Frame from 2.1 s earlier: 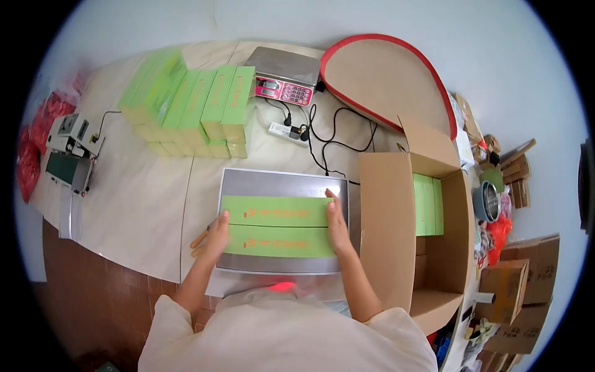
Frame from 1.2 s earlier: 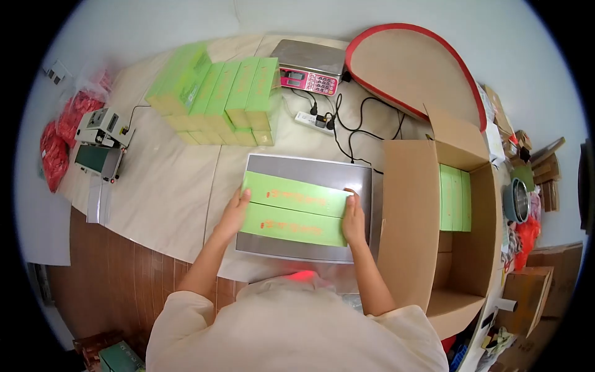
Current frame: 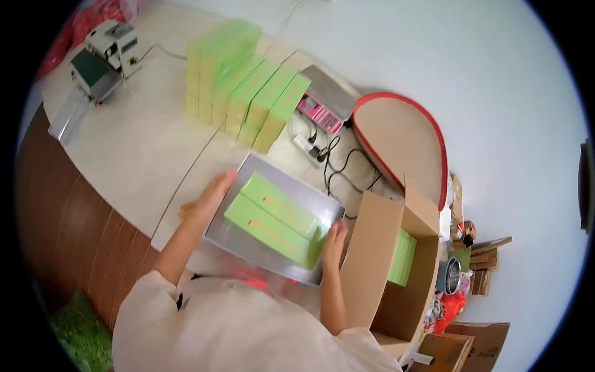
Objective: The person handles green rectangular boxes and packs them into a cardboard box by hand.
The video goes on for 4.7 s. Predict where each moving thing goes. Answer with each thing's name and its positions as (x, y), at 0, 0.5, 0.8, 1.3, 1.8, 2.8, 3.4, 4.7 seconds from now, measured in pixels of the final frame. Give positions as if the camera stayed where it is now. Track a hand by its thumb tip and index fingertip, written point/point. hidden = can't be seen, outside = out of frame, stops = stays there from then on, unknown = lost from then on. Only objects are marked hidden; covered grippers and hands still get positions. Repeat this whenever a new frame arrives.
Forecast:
green rectangular tea box: (270, 232) (270, 232) (271, 234) (301, 209) (302, 210) (293, 212) (286, 211) (269, 236)
green rectangular tea box: (284, 206) (284, 206) (283, 209) (331, 220) (326, 229) (323, 228) (320, 230) (286, 218)
left hand: (227, 173)/(235, 174) (243, 243)/(244, 239) (260, 226)/(245, 217) (292, 220)/(284, 196) (311, 178)/(312, 167) (288, 182)/(295, 185) (276, 195)/(278, 197) (243, 233)/(212, 211)
right hand: (334, 225)/(340, 220) (290, 176)/(285, 179) (265, 198)/(268, 190) (317, 249)/(331, 230) (350, 217)/(360, 205) (346, 223)/(334, 214) (336, 236)/(322, 231) (338, 197)/(331, 190)

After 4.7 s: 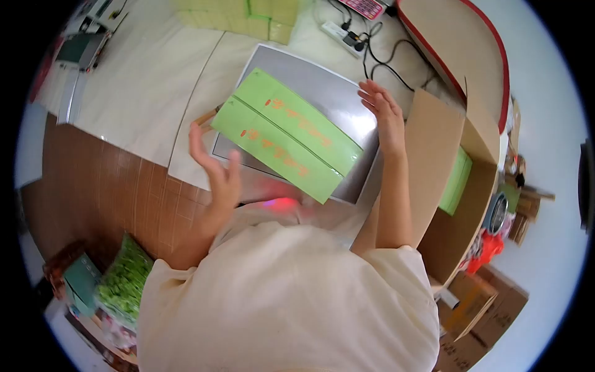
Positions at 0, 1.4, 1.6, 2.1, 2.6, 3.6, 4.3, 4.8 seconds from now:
green rectangular tea box: (276, 150) (229, 128) (220, 125) (301, 144) (301, 144) (310, 90) (298, 97) (298, 97)
green rectangular tea box: (298, 122) (239, 92) (228, 89) (324, 112) (323, 114) (351, 109) (350, 121) (350, 121)
left hand: (238, 151)/(194, 130) (169, 85)/(192, 92) (153, 79)/(180, 85) (267, 64)/(277, 69) (269, 73)/(277, 80) (319, 135)/(284, 58) (245, 118)/(258, 90) (224, 129)/(247, 112)
right hand: (379, 92)/(368, 82) (308, 92)/(305, 88) (300, 89)/(295, 86) (381, 149)/(372, 140) (380, 152)/(373, 145) (340, 134)/(370, 97) (377, 176)/(372, 149) (370, 173)/(357, 154)

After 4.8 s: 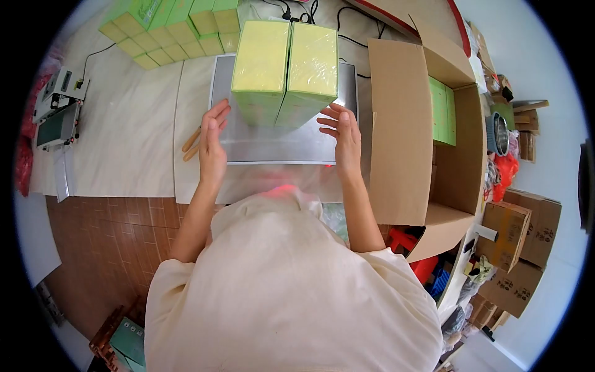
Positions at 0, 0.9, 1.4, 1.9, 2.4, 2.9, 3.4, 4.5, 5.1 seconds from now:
green rectangular tea box: (259, 73) (258, 65) (255, 71) (253, 121) (239, 161) (194, 173) (129, 201) (126, 197) (141, 175)
green rectangular tea box: (310, 74) (310, 68) (310, 74) (308, 122) (289, 159) (283, 152) (177, 111) (201, 94) (279, 95)
left hand: (208, 118)/(224, 103) (212, 95)/(221, 86) (227, 72)/(235, 71) (246, 96)/(250, 94) (232, 136)/(245, 137) (203, 163)/(220, 153) (120, 199)/(134, 173) (119, 197)/(126, 175) (135, 164)/(149, 148)
right hand: (348, 112)/(332, 104) (342, 95)/(328, 94) (333, 76)/(323, 75) (316, 91)/(304, 95) (305, 126)/(287, 131) (289, 146)/(268, 152) (189, 109)/(185, 75) (210, 83)/(217, 69) (279, 93)/(255, 96)

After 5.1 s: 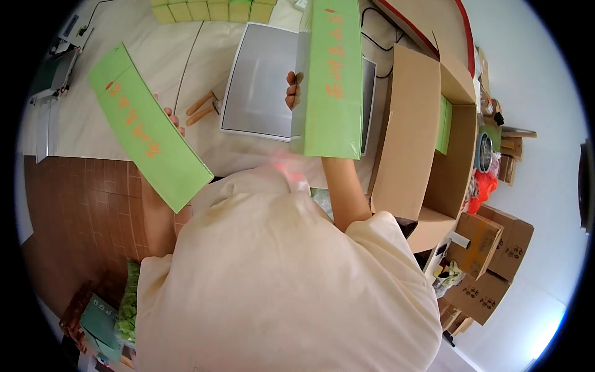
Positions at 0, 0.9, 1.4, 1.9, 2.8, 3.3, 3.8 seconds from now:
green rectangular tea box: (147, 130) (137, 154) (140, 143) (159, 113) (366, 113) (337, 141) (269, 54)
green rectangular tea box: (330, 74) (201, 66) (254, 61) (338, 74) (448, 183) (449, 178) (393, 143)
left hand: (142, 116)/(160, 101) (127, 153)/(137, 136) (127, 142)/(136, 123) (144, 102)/(169, 85) (343, 130)/(365, 84) (328, 167)/(365, 154) (243, 66)/(231, 28)
right hand: (329, 72)/(301, 69) (201, 82)/(191, 52) (279, 55)/(283, 42) (339, 82)/(320, 72) (440, 173)/(435, 151) (443, 166)/(436, 146) (419, 161)/(406, 148)

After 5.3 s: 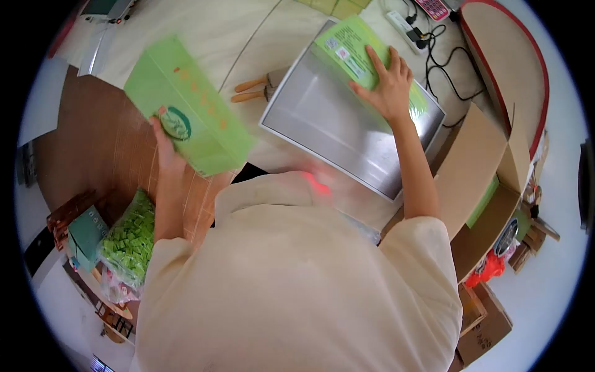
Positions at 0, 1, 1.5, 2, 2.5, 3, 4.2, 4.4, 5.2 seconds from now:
green rectangular tea box: (186, 106) (269, 162) (276, 162) stops
green rectangular tea box: (368, 72) (389, 178) (362, 158) (299, 131) (338, 144) (343, 149) (369, 111) (359, 148) (361, 193)
left hand: (151, 116)/(170, 103) (269, 179)/(278, 162) (277, 173)/(285, 140) (292, 148)/(266, 124) (297, 170)/(299, 155) (257, 138)/(261, 130) (238, 140)/(244, 136) (233, 132)/(239, 127) (349, 174)/(346, 122)
right hand: (355, 85)/(368, 49) (430, 188)/(405, 162) (390, 157)/(373, 147) (295, 186)/(342, 135) (324, 177)/(352, 128) (334, 179)/(346, 137) (354, 133)/(373, 97) (341, 167)/(368, 134) (351, 227)/(404, 224)

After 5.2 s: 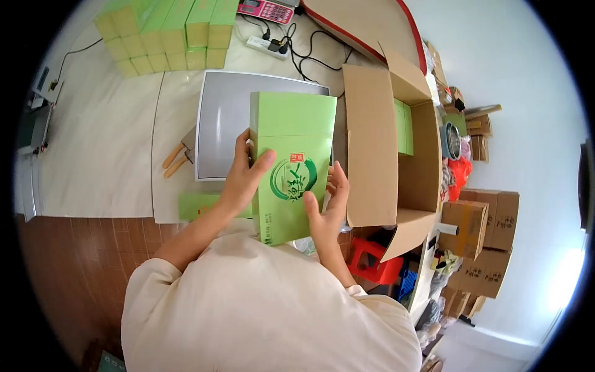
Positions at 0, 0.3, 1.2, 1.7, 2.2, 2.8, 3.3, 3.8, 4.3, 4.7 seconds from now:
green rectangular tea box: (292, 166) (304, 167) (321, 191) (301, 189) (298, 160) (314, 183) (307, 137) (392, 165) (426, 139) (397, 122)
left hand: (273, 153)/(254, 130) (284, 146)/(273, 122) (287, 155)/(284, 132) (275, 177)/(275, 164) (247, 158)/(244, 145) (291, 164)/(282, 159) (273, 129)/(271, 123) (375, 151)/(369, 140) (301, 151)/(300, 151) (299, 146)/(296, 145)
right hand: (303, 195)/(337, 165) (329, 188)/(321, 164) (335, 199)/(326, 165) (277, 196)/(298, 163) (278, 167)/(309, 131) (311, 197)/(348, 160) (392, 208)/(393, 197) (417, 210)/(406, 189) (429, 159)/(437, 153) (396, 139)/(405, 132)

